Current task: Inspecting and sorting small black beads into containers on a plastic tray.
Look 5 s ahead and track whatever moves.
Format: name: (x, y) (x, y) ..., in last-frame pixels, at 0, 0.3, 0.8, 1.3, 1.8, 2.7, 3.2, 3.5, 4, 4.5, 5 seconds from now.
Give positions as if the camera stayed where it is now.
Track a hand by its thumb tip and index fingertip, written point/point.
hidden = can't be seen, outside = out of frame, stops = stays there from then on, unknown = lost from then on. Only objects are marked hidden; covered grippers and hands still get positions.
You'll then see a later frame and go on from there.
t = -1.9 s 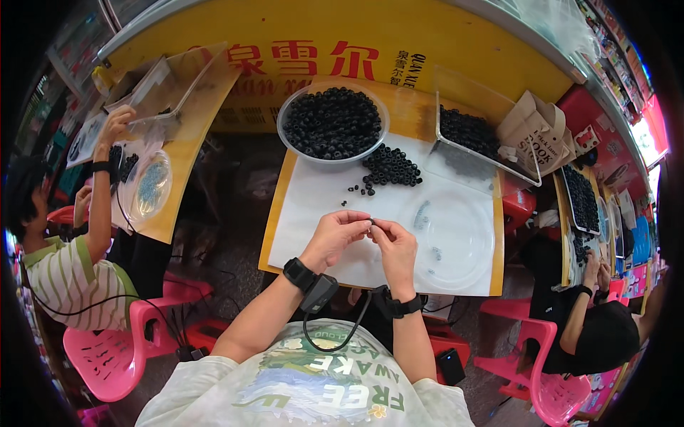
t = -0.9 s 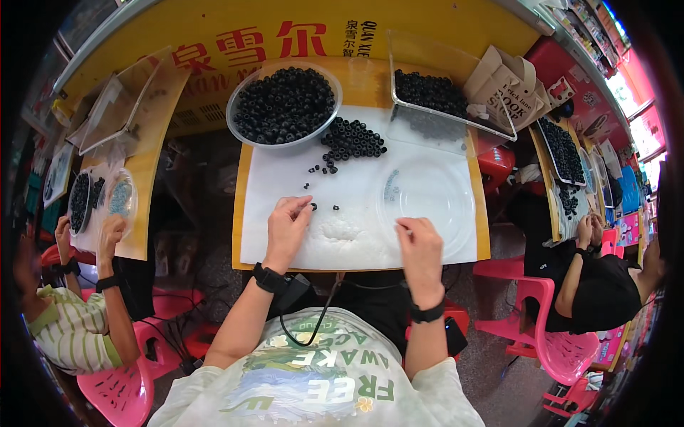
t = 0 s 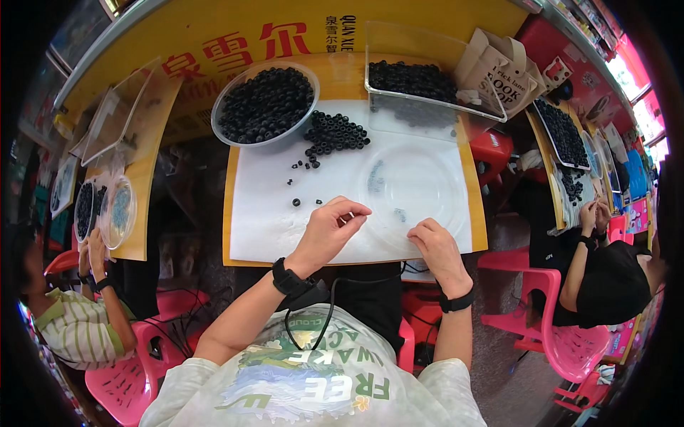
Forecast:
tiny translucent ring: hidden hidden hidden (420, 211) (424, 193) (431, 191) (431, 189) (432, 192) (436, 199) (438, 202) (456, 200)
left hand: (363, 219)/(369, 214) (379, 224)/(385, 218) (391, 230)/(395, 224) (413, 220)/(418, 211) (419, 192)/(420, 196) (424, 178)/(419, 195) (429, 183)/(423, 197) (431, 186)/(425, 200) (432, 199)/(433, 197) (434, 203)/(435, 201) (425, 193)/(421, 195)
right hand: (415, 237)/(414, 234) (423, 237)/(423, 235) (410, 237)/(416, 234) (423, 215)/(420, 210) (428, 199)/(428, 194) (433, 196)/(432, 192) (434, 194)/(430, 189) (434, 199)/(431, 194) (437, 203)/(437, 198) (440, 206)/(438, 200) (455, 204)/(458, 198)

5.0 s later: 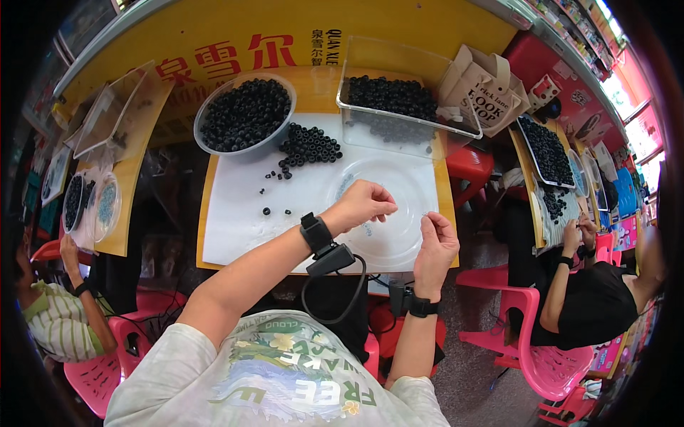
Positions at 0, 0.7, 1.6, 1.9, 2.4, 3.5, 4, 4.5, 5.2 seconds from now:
larger black ring bead: (266, 211) (266, 211) (273, 217) (267, 231) (272, 242) (281, 223) (281, 219) (281, 223) (287, 245)
small black insert bead: (287, 211) (287, 211) (287, 211) (287, 211) (287, 211) (283, 217) (276, 220) (277, 226) (281, 245)
tiny translucent ring: (425, 216) hidden (302, 235) (265, 231) hidden hidden hidden hidden hidden
left hand: (394, 208)/(391, 210) (360, 187)/(364, 180) (267, 220)/(270, 214) (258, 230)/(265, 221) (263, 244)/(273, 236) (270, 219)/(277, 216) (269, 220)/(277, 213) (271, 223)/(280, 216) (275, 243)/(293, 227)
right hand: (424, 220)/(427, 214) (436, 231)/(438, 223) (305, 240)/(306, 232) (269, 235)/(271, 228) (266, 247)/(271, 239) (290, 219)/(289, 211) (283, 227)/(285, 218) (279, 234)/(283, 227) (280, 251)/(276, 237)

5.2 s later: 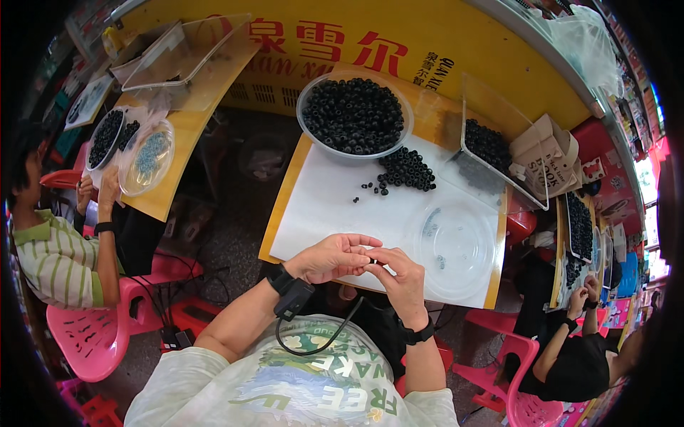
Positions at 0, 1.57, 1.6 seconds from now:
larger black ring bead: (373, 260) (394, 194) (394, 194)
left hand: (368, 257)/(380, 243) (353, 248)/(357, 240) (352, 248)/(356, 239)
right hand: (369, 266)/(369, 252) (364, 245)/(362, 242) (363, 244)/(361, 240)

